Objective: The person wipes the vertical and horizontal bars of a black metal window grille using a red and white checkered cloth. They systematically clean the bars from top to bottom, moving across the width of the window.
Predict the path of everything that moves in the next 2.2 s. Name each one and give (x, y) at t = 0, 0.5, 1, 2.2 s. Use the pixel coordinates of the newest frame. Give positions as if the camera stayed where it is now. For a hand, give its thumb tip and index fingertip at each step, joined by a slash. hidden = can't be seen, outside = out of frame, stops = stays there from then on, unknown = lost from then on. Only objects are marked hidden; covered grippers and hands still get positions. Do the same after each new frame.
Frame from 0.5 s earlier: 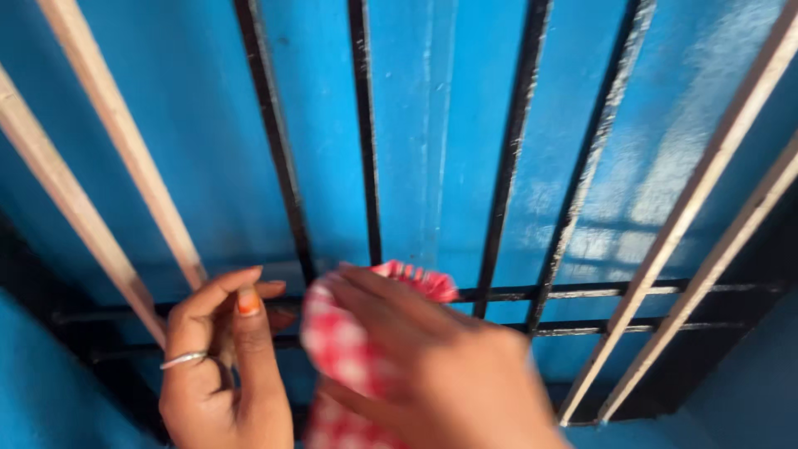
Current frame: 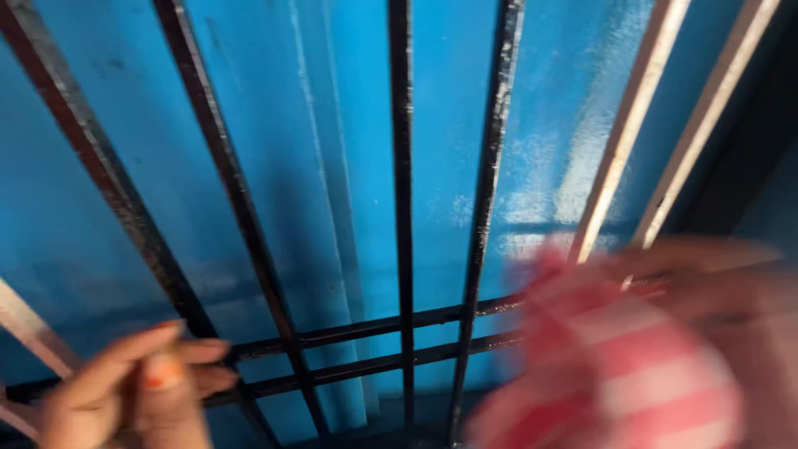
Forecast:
red and white checkered cloth: (605, 362) (675, 179) (653, 213) (636, 339)
left hand: (178, 351)/(174, 328) (324, 313)/(317, 294) (423, 298)/(390, 248) (398, 308)/(393, 267)
right hand: (435, 427)/(413, 374) (597, 203)/(685, 167) (582, 244)/(715, 160) (565, 346)/(695, 324)

